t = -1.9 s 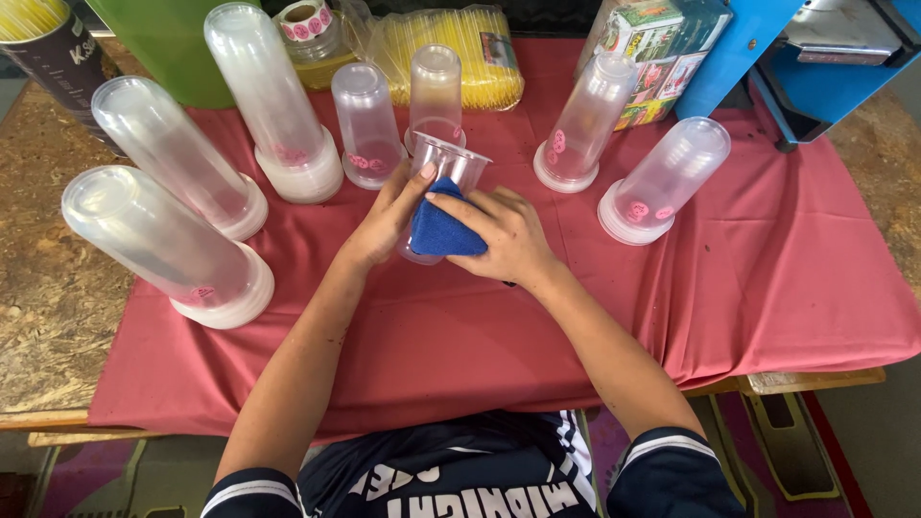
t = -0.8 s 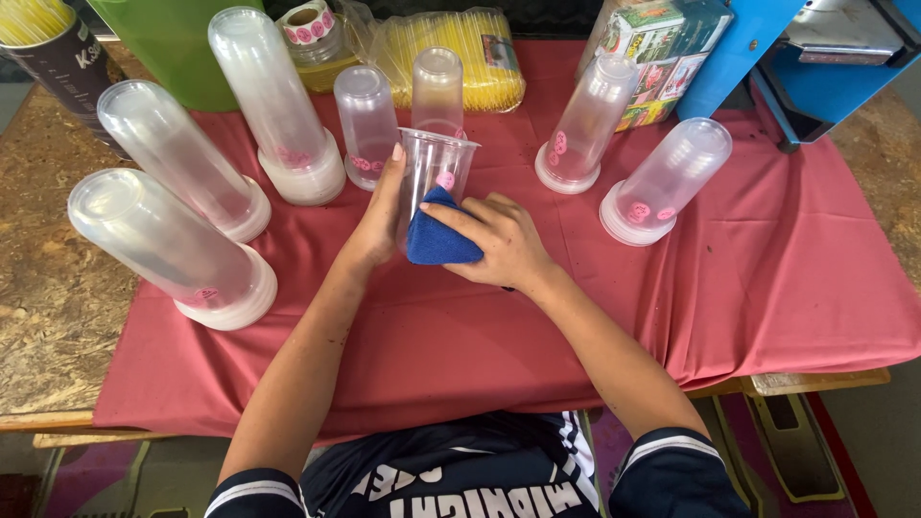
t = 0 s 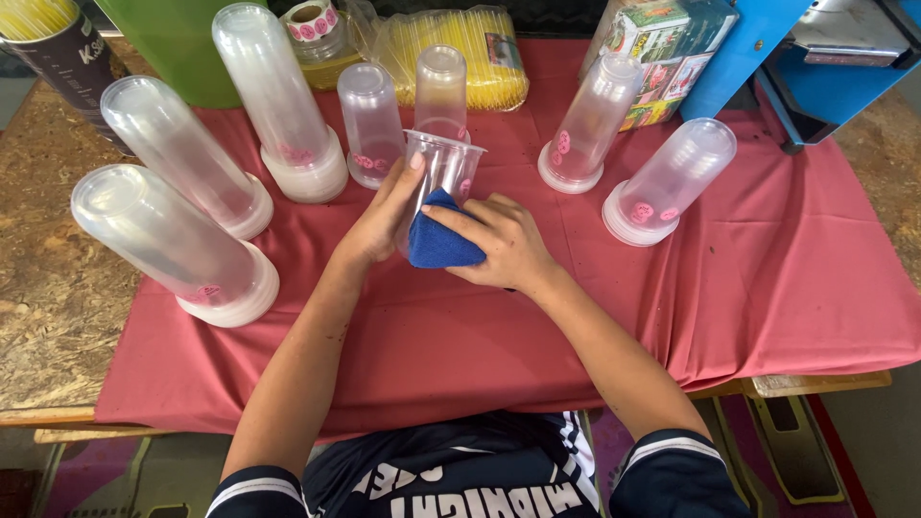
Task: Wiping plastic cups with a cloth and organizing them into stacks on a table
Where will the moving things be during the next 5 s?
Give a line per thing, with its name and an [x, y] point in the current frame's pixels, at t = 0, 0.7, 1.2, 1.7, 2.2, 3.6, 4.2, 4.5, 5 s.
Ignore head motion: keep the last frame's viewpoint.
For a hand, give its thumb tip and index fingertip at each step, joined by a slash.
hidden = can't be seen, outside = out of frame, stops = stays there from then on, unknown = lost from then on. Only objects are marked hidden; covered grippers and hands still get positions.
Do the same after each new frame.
clear plastic cup with pink sticker: [435, 193] [441, 208] [442, 214] [440, 214] [443, 209] [398, 171] [462, 215] [462, 218] [436, 189]
blue cloth with black trim: [442, 236] [453, 220] [463, 210] [463, 208] [451, 219] [464, 233] [504, 182] [503, 188] [473, 199]
left hand: [428, 149]/[422, 148] [439, 168]/[440, 175] [450, 149]/[460, 158] [447, 159]/[459, 163] [432, 162]/[447, 162] [343, 149]/[411, 145] [487, 254]/[474, 168] [485, 250]/[469, 181] [467, 225]/[437, 149]
right hand: [438, 258]/[426, 212] [447, 245]/[440, 195] [450, 233]/[449, 179] [452, 228]/[452, 177] [445, 236]/[440, 189] [465, 258]/[455, 197] [501, 168]/[498, 153] [495, 171]/[491, 171] [459, 234]/[466, 151]

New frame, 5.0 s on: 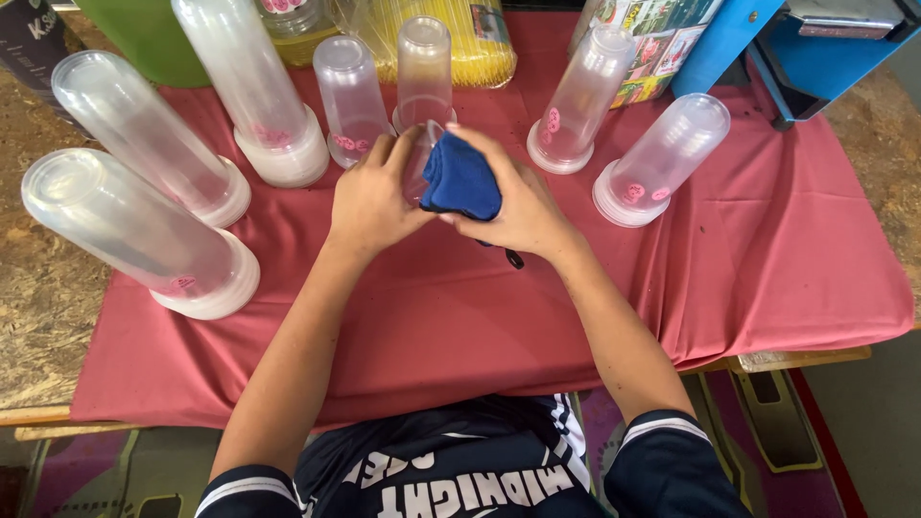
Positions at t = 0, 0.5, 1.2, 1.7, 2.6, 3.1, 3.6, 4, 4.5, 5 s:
clear plastic cup with pink sticker: [422, 170] [409, 146] [412, 152] [418, 169] [422, 151] [410, 145] [437, 181] [454, 185] [439, 169] [412, 142]
blue cloth with black trim: [460, 180] [479, 144] [474, 147] [446, 150] [466, 140] [463, 155] [468, 160] [487, 139] [479, 137] [471, 146]
left hand: [456, 208]/[423, 127] [442, 172]/[397, 116] [445, 175]/[401, 126] [448, 192]/[408, 119] [457, 192]/[408, 112] [450, 174]/[391, 103] [470, 208]/[432, 127] [477, 222]/[449, 136] [468, 207]/[419, 121] [452, 175]/[382, 97]
right hand: [447, 217]/[453, 128] [482, 165]/[492, 105] [486, 170]/[494, 122] [455, 185]/[455, 135] [481, 172]/[466, 120] [478, 177]/[468, 143] [473, 172]/[456, 130] [504, 144]/[490, 106] [500, 164]/[482, 112] [489, 166]/[470, 127]

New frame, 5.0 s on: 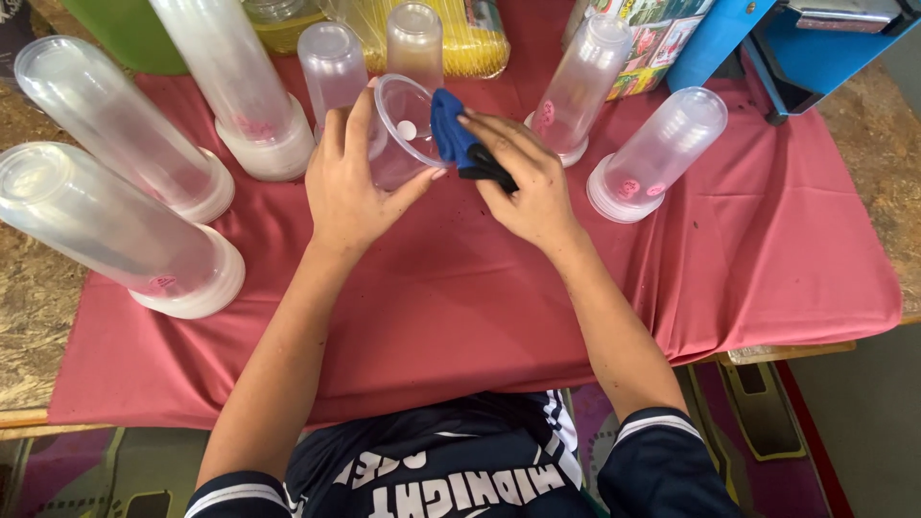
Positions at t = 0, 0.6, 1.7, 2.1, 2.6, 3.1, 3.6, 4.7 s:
clear plastic cup with pink sticker: [401, 135] [423, 169] [398, 132] [382, 121] [404, 137] [425, 164] [408, 136] [410, 177]
blue cloth with black trim: [463, 140] [474, 151] [467, 136] [455, 152] [449, 161] [465, 146] [471, 132] [449, 159]
left hand: [444, 170]/[370, 87] [458, 200]/[423, 116] [432, 169]/[368, 88] [420, 154]/[350, 79] [439, 171]/[387, 94] [456, 191]/[419, 112] [440, 173]/[380, 94] [362, 114]/[430, 128]
right hand: [482, 161]/[462, 120] [480, 151]/[448, 135] [494, 159]/[462, 115] [477, 167]/[446, 134] [468, 166]/[441, 143] [487, 145]/[452, 125] [499, 140]/[460, 113] [465, 168]/[430, 149]

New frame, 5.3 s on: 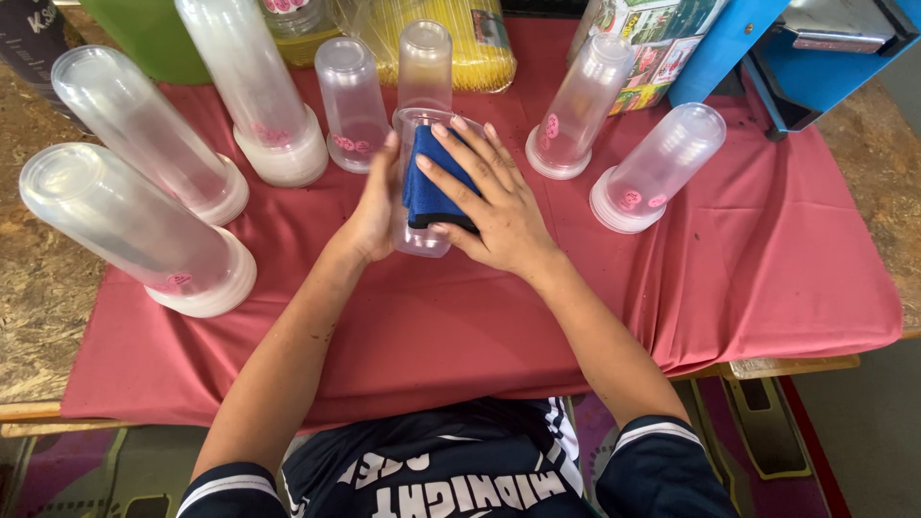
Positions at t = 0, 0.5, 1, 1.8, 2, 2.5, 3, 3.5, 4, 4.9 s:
clear plastic cup with pink sticker: [422, 183] [434, 175] [427, 179] [421, 187] [425, 163] [427, 177] [408, 147] [387, 136] [378, 136] [379, 140]
blue cloth with black trim: [445, 178] [448, 190] [440, 194] [448, 162] [434, 193] [450, 151] [410, 213] [408, 236] [411, 246] [437, 254]
left hand: [399, 131]/[451, 137] [403, 136]/[450, 141] [393, 133]/[446, 149] [397, 138]/[443, 159] [385, 140]/[445, 163] [404, 141]/[447, 149] [378, 128]/[440, 143] [343, 120]/[420, 125] [338, 112]/[414, 118] [321, 110]/[409, 114]
right hand: [425, 228]/[414, 161] [418, 241]/[403, 186] [414, 240]/[409, 196] [430, 216]/[428, 193] [411, 248]/[390, 231] [444, 209]/[421, 165] [393, 263]/[363, 241] [396, 274]/[363, 270] [386, 276]/[372, 278] [443, 247]/[433, 204]

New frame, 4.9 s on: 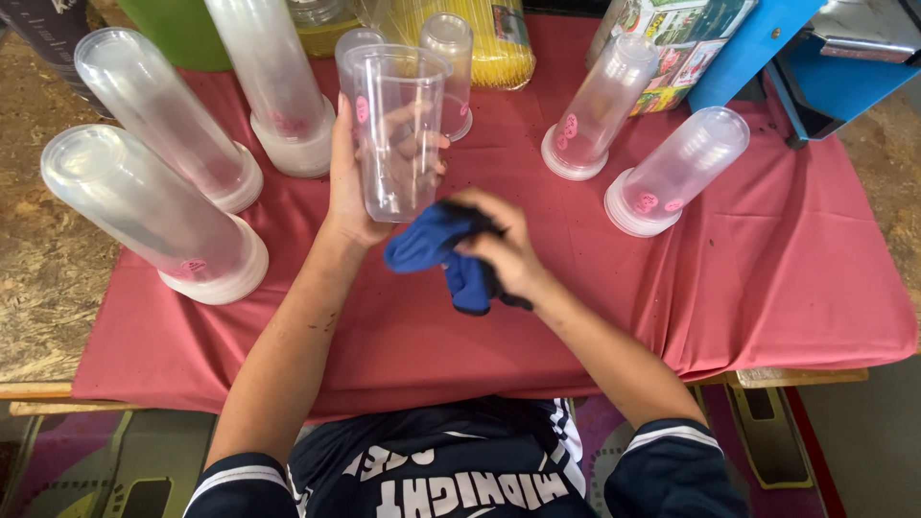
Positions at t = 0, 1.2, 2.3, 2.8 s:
clear plastic cup with pink sticker: [399, 134] [469, 123] [457, 138] [477, 98]
blue cloth with black trim: [450, 250] [480, 226] stops
left hand: [342, 101]/[429, 108] [433, 136]/[445, 99] [467, 201]/[482, 177] [462, 177]/[463, 111]
right hand: [458, 244]/[449, 200] [510, 146]/[493, 123] [460, 179]/[495, 127] [496, 158]/[527, 122]

